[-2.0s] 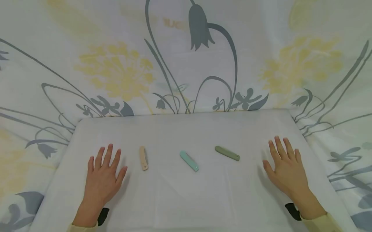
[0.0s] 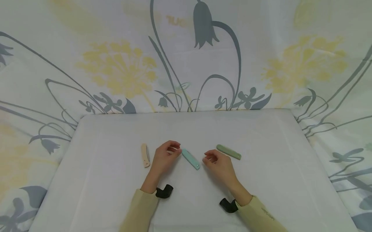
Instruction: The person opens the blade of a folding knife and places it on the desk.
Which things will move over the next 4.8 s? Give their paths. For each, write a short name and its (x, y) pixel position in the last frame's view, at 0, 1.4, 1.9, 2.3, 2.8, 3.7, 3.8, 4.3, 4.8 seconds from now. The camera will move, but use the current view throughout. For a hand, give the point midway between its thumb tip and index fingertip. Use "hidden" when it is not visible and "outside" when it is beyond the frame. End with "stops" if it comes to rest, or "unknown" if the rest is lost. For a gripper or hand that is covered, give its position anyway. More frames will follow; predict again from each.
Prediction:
mint blue folding knife: (191, 159) (190, 159) (191, 160) (191, 161) (191, 164) (191, 168) (191, 168) stops
left hand: (182, 147) (186, 153) (185, 156) (185, 157) (188, 163) (191, 167) (190, 166) stops
right hand: (206, 157) (198, 166) (200, 163) (200, 161) (199, 162) (196, 166) (196, 165) (197, 162) (196, 160)

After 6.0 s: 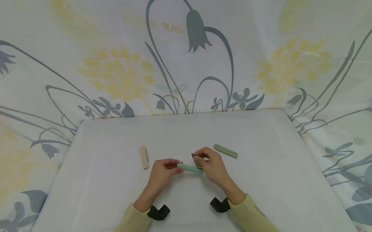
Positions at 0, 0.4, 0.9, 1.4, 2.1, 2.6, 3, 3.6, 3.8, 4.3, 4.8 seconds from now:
mint blue folding knife: (191, 168) (189, 164) (187, 155) (186, 151) (186, 157) (187, 165) (186, 166) (183, 166) stops
left hand: (185, 165) (181, 162) (178, 158) (176, 157) (175, 158) (176, 162) (176, 164) (176, 161) (178, 157) (192, 147) (209, 144)
right hand: (195, 157) (201, 153) (210, 147) (214, 148) (215, 153) (216, 161) (216, 162) (218, 159) (221, 157) (235, 152) (240, 152)

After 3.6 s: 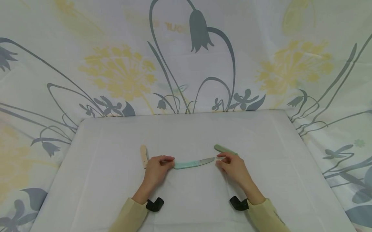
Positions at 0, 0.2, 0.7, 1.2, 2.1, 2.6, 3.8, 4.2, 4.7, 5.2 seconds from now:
olive green folding knife: (226, 150) (226, 150) (226, 150) (226, 150) (226, 152) (227, 154) (213, 157) (204, 164) (197, 171) (193, 171)
left hand: (176, 161) (178, 157) (193, 147) (210, 144) (218, 147) (221, 151) (206, 154) (197, 161) (192, 168) (193, 170)
right hand: (219, 159) (222, 158) (236, 152) (240, 153) (237, 155) (237, 155) (224, 158) (215, 164) (202, 170) (197, 170)

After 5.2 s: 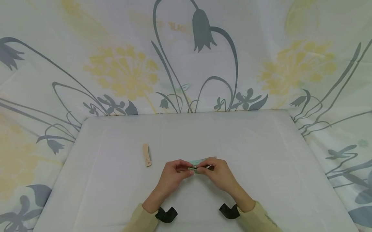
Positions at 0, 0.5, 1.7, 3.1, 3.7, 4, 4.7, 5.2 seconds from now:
olive green folding knife: (195, 169) (199, 168) (196, 165) (196, 151) (193, 155) (193, 156) (192, 159) (198, 161)
left hand: (195, 169) (195, 166) (187, 160) (181, 152) (179, 154) stops
right hand: (199, 169) (203, 162) (207, 153) (225, 142) (220, 147) (217, 150) (217, 153) (214, 151)

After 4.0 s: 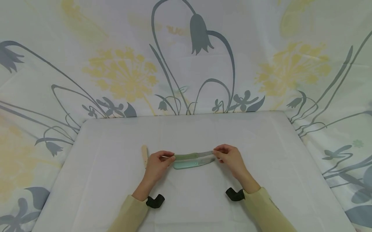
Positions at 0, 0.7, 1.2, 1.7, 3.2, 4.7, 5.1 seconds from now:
peach folding knife: (145, 156) (145, 156) (145, 156) hidden (147, 160) (152, 152) (163, 151)
left hand: (176, 156) (177, 158) (176, 156) (158, 148) (147, 147) (145, 144) (155, 148)
right hand: (215, 151) (215, 154) (212, 152) (202, 153) (150, 166) (161, 154) (172, 149)

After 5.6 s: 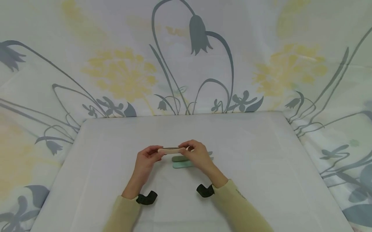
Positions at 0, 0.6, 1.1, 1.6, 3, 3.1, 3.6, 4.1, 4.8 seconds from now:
peach folding knife: (171, 151) (176, 153) (176, 154) (176, 153) (179, 158) (179, 158) (176, 157) (178, 147) (179, 146)
left hand: (165, 149) (176, 154) (176, 154) (175, 153) (178, 156) (178, 156) (170, 151) (165, 144) (167, 144)
right hand: (181, 148) (177, 153) (179, 153) (178, 153) (178, 153) (179, 152) (193, 143) (204, 137) (206, 139)

